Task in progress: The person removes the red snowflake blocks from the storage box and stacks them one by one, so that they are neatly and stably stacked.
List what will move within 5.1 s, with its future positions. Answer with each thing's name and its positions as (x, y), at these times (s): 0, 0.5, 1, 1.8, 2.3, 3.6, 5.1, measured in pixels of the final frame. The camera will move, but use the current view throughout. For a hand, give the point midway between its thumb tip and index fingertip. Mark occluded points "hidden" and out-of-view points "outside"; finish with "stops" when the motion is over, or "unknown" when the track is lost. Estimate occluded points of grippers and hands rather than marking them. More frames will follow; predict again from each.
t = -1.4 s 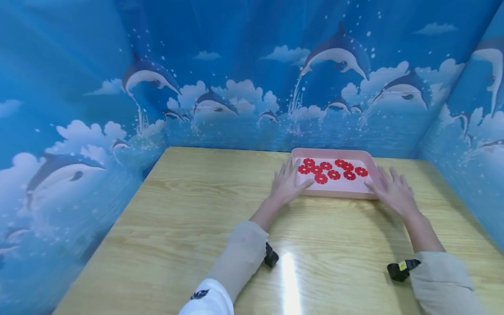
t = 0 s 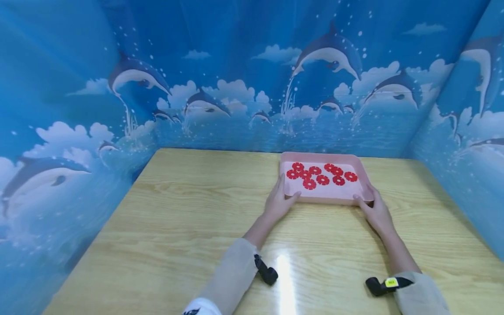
pink storage tray: (324, 178) (319, 183) (313, 187) (303, 194) (294, 198) (276, 205) (276, 206)

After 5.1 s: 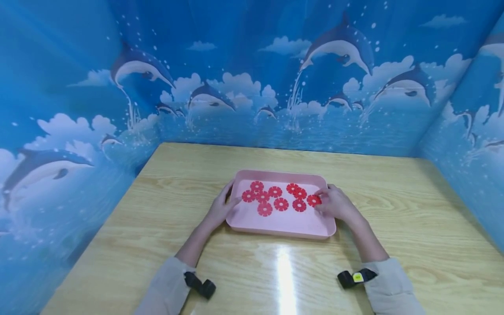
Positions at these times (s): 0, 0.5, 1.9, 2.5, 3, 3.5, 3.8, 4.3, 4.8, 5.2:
red snowflake block: (314, 200) (313, 202) (335, 194) (352, 198) (356, 203) stops
right hand: (314, 201) (314, 204) (339, 197) (356, 200) (360, 205) (359, 207) (359, 207) (358, 206) (347, 193) (308, 194)

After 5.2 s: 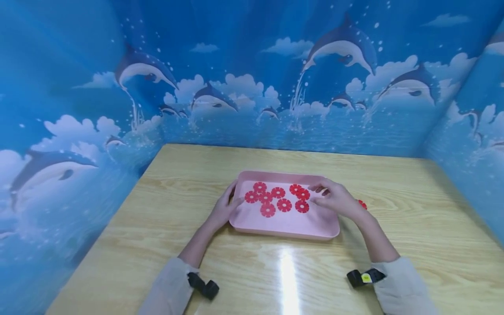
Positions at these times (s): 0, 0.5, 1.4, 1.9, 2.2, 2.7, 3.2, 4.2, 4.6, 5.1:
red snowflake block: (302, 194) (302, 194) (303, 194) (303, 193) (310, 191) (336, 191) (356, 194) (360, 204) stops
right hand: (311, 194) (303, 192) (303, 194) (302, 193) (312, 192) (338, 193) (359, 196) (364, 204) stops

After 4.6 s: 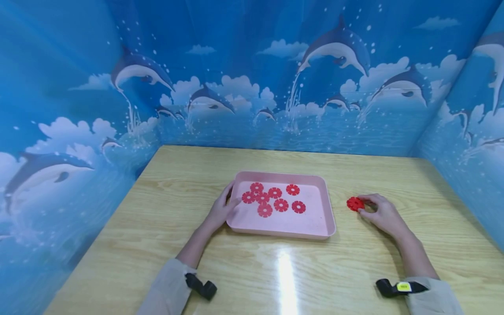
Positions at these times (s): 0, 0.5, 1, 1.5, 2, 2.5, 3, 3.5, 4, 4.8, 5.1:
right hand: (359, 203) (358, 204) (358, 204) (357, 204) (357, 204) (357, 204) (357, 205) (357, 199) (322, 188) (290, 187) (291, 188)

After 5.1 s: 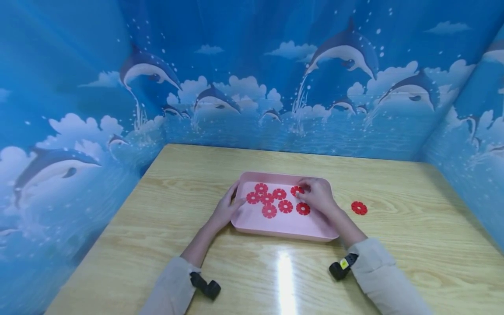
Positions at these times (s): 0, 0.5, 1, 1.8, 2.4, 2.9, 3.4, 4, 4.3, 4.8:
red snowflake block: (298, 191) (297, 192) (298, 191) (317, 190) (344, 192) (361, 197) (365, 203) (363, 205) stops
right hand: (295, 190) (294, 192) (295, 191) (316, 191) (345, 192) (362, 196) (365, 203) (363, 206) stops

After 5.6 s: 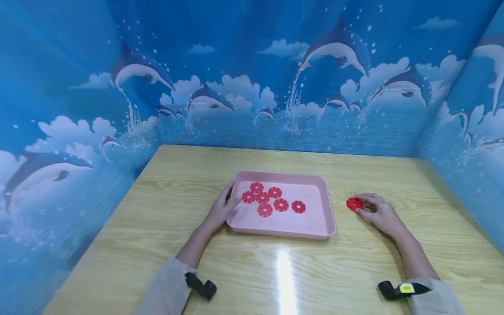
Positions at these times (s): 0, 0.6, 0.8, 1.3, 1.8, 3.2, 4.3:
right hand: (356, 203) (356, 202) (356, 203) (357, 201) (335, 193) (278, 205) (279, 204)

